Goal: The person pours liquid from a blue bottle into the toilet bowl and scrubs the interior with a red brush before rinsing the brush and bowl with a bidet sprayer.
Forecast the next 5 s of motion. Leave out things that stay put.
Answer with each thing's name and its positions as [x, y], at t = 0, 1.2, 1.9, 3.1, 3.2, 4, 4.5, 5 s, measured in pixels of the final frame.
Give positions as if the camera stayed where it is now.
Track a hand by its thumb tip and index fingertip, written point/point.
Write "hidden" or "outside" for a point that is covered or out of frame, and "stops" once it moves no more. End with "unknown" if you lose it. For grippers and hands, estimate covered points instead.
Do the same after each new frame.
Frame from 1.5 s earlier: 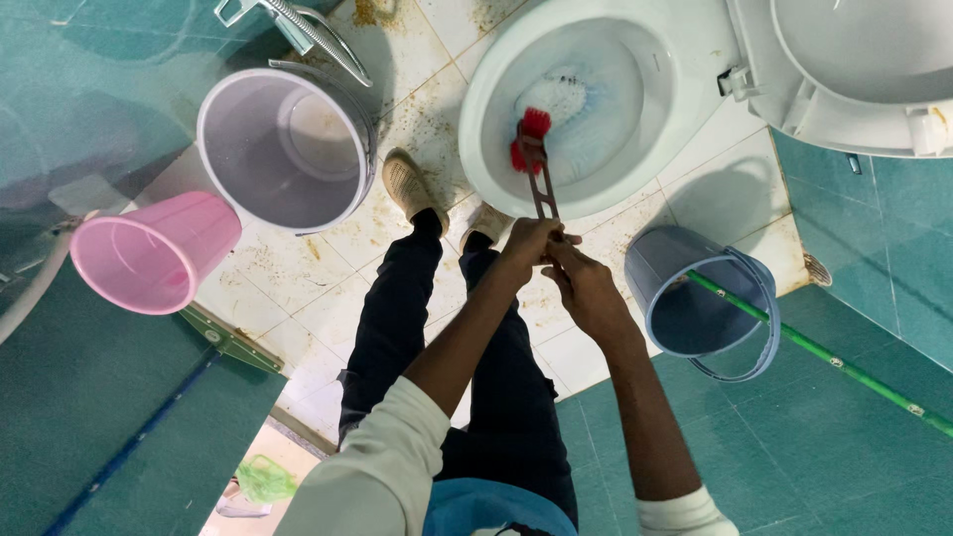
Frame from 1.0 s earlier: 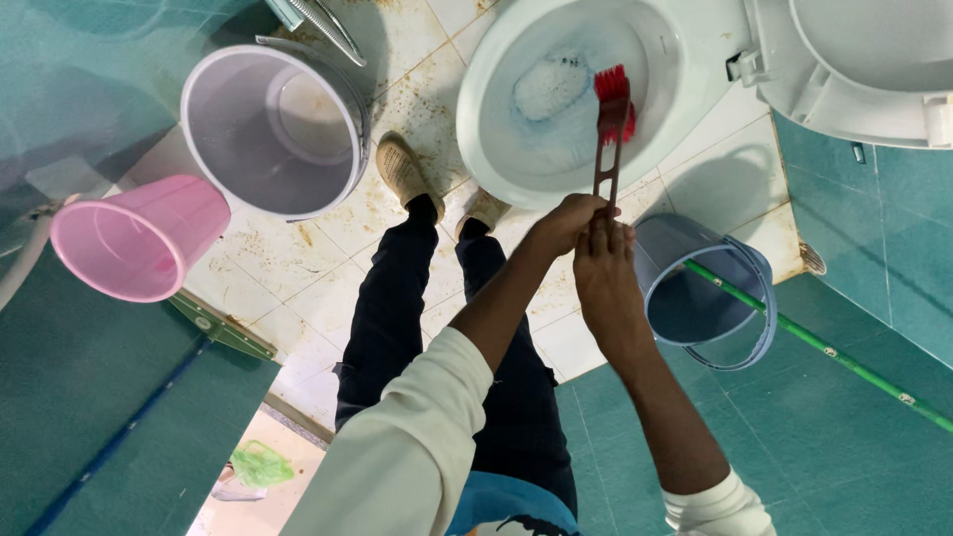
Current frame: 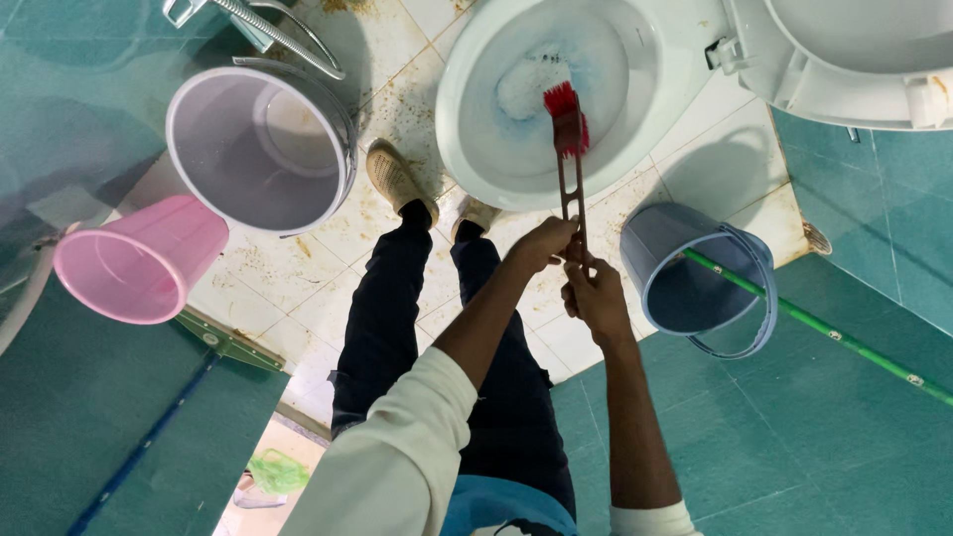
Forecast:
red toilet brush: [570, 167] [582, 156] [512, 163] [523, 105] [516, 116] [607, 118] [643, 111] [565, 164]
left hand: [576, 218]/[579, 242] [601, 199]/[582, 215] [550, 216]/[533, 219] [526, 160]/[513, 164] [521, 173]/[509, 175] [447, 207]/[448, 204] [318, 373]/[319, 369] [316, 414]/[320, 408]
right hand: [568, 262]/[565, 264] [591, 238]/[590, 242] [544, 244]/[527, 242] [519, 199]/[514, 198] [520, 199]/[513, 203] [661, 186]/[670, 170] [702, 168]/[707, 170] [615, 216]/[620, 228]

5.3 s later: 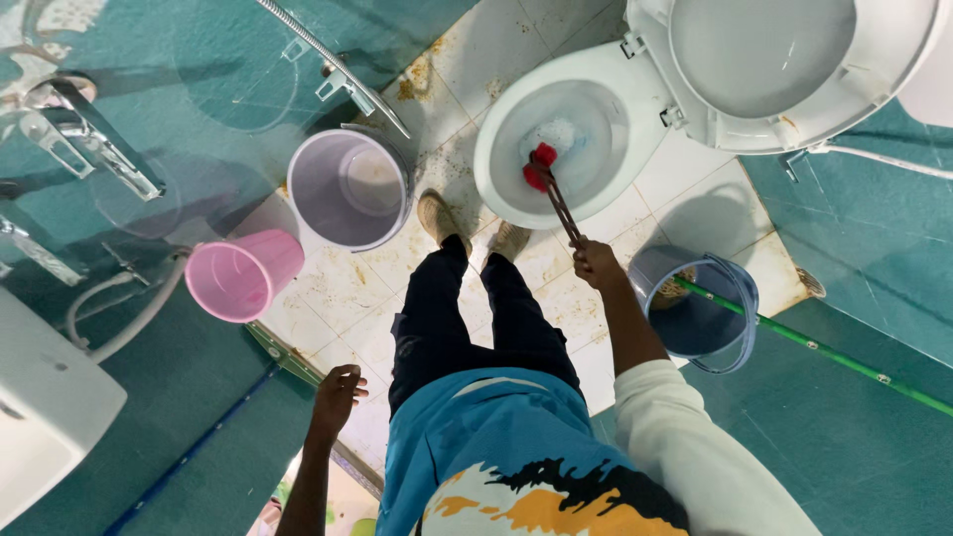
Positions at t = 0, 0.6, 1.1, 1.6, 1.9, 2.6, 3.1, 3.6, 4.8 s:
red toilet brush: [557, 198] [509, 193] [489, 157] [497, 150] [516, 131] [495, 160] [573, 173] [584, 175] [561, 249]
left hand: [358, 369]/[360, 368] [374, 249]/[374, 244] [494, 200]/[478, 223] [490, 186]/[485, 187] [500, 163]/[496, 166] [484, 204]/[476, 205] [433, 169]/[432, 172] [369, 173]/[370, 174] [365, 215]/[369, 214]
right hand: [578, 230]/[567, 240] [514, 233]/[509, 238] [478, 215]/[471, 223] [472, 202]/[471, 201] [481, 176]/[477, 176] [468, 215]/[462, 219] [583, 224]/[583, 230] [589, 221]/[587, 225] [572, 293]/[555, 307]

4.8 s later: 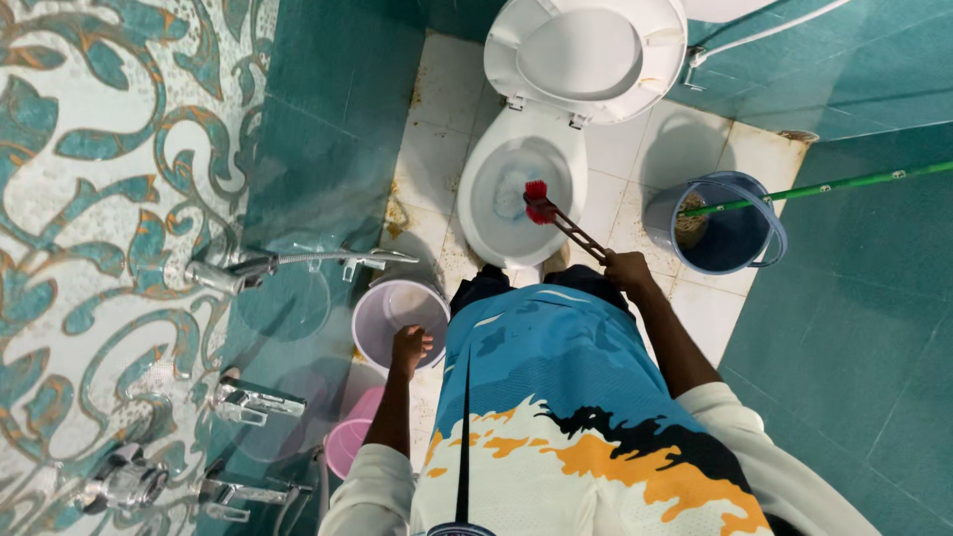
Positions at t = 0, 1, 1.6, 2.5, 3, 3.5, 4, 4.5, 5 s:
red toilet brush: [570, 228] [508, 220] [498, 168] [494, 187] [516, 204] [505, 264] [526, 233] [557, 216] [545, 220]
chrome bidet sprayer: [231, 274] [231, 274] [231, 274] outside [501, 94] [589, 166] [654, 218] [617, 266] [618, 256]
left hand: [426, 320]/[428, 319] [544, 225]/[547, 246] [518, 216]/[519, 224] [496, 231]/[496, 239] [502, 249]/[500, 257] [479, 350]/[485, 328] [515, 307]/[516, 295] [539, 283]/[540, 264] [532, 269]/[530, 255]
right hand: [605, 248]/[604, 269] [534, 255]/[543, 277] [308, 227]/[294, 168] outside unknown

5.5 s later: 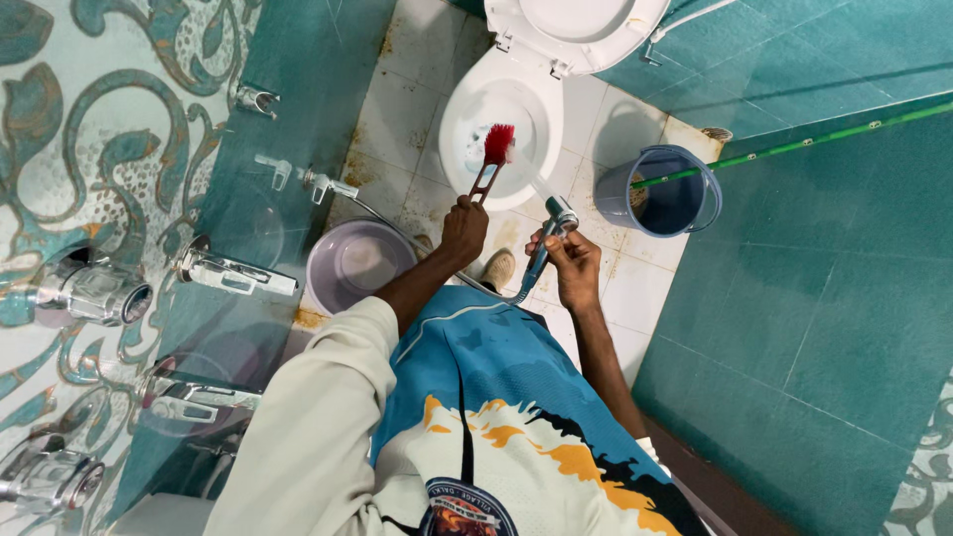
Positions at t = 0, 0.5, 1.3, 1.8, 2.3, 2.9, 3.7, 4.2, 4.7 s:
red toilet brush: [487, 176] [487, 178] [460, 165] [435, 159] [394, 163] [380, 175] [368, 180] [377, 207] [377, 210]
chrome bidet sprayer: [549, 234] [558, 220] [583, 227] [569, 241] [530, 200] [527, 222] [524, 219] [507, 230] [510, 233]
left hand: [473, 222]/[469, 207] [473, 224]/[470, 208] [446, 219]/[447, 212] [428, 209]/[429, 205] [392, 212]/[392, 209] [382, 210]/[386, 213] [380, 192]/[378, 197] [386, 199]/[386, 205] [376, 190]/[370, 196]
right hand: [548, 239]/[542, 232] [553, 227]/[547, 223] [582, 225]/[574, 225] [568, 233]/[562, 235] [529, 205]/[523, 203] [528, 220]/[521, 222] [529, 222]/[521, 220] [512, 237]/[507, 238] [512, 237]/[508, 239]

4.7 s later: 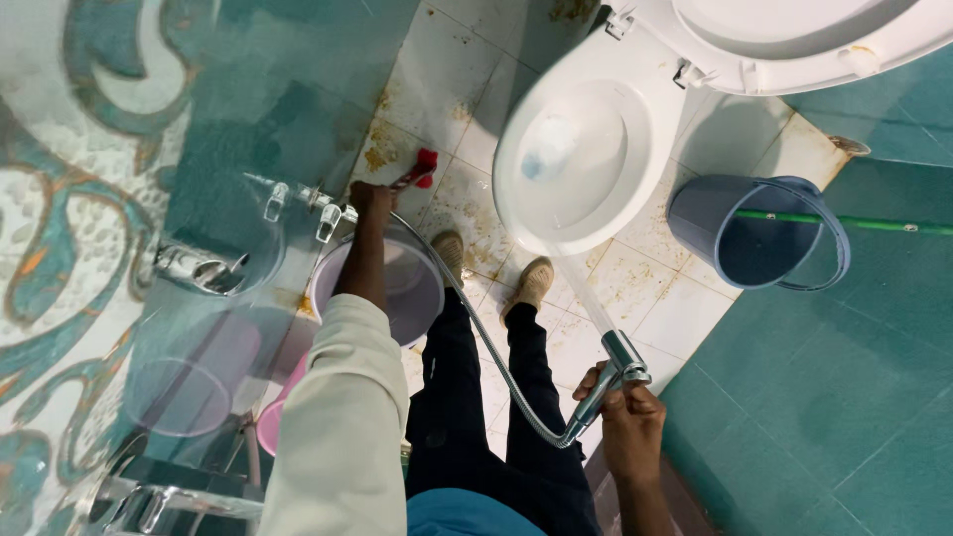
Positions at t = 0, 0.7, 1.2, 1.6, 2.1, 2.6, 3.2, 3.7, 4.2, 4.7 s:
red toilet brush: [404, 180] [378, 150] [384, 138] stops
chrome bidet sprayer: [608, 380] [640, 402] [712, 420] [731, 477] [737, 453] [740, 396] [862, 402] [711, 401] [699, 437] [687, 420]
left hand: [406, 180]/[398, 185] [377, 143]/[328, 162] [658, 440]/[672, 425] [694, 517]/[673, 490] [691, 465]/[655, 439] [716, 416]/[668, 384] [922, 466]/[802, 408] [720, 437]/[710, 404] [703, 477]/[693, 449] [692, 454]/[674, 432]
right hand: [609, 389]/[597, 370] [636, 420]/[625, 383] [687, 441]/[688, 420] [718, 496]/[716, 469] [769, 506]/[739, 468] [752, 412]/[722, 387] [844, 390]/[812, 377] [690, 411]/[688, 405] [677, 445]/[673, 434] [669, 433]/[661, 421]

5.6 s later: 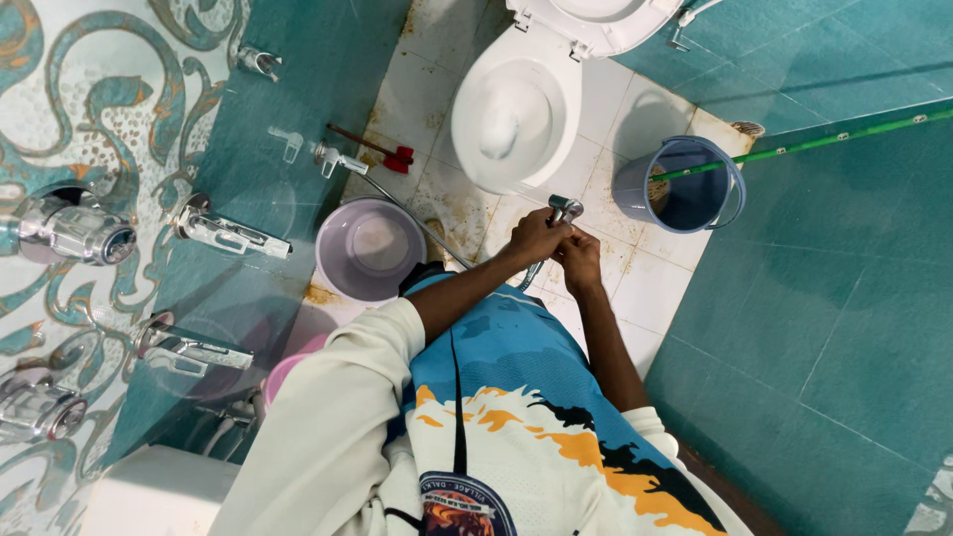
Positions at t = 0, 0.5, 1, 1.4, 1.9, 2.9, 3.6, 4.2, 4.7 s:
chrome bidet sprayer: [558, 216] [563, 195] [572, 189] [571, 193] [571, 197] [590, 189] [572, 204] [576, 208] [581, 211]
left hand: [568, 230]/[556, 232] [574, 212]/[562, 211] [580, 211]/[570, 202] [587, 206]/[580, 207] [587, 209]/[574, 216] [593, 212]/[581, 210] [573, 226]/[565, 222] [573, 225]/[567, 224] [580, 226]/[578, 226]
right hand: [559, 236]/[550, 226] [562, 215]/[554, 213] [567, 216]/[565, 207] [574, 217]/[563, 205] [570, 219]/[559, 212] [619, 203]/[589, 199] [586, 208]/[566, 212] [588, 208]/[565, 220] [591, 212]/[571, 227]

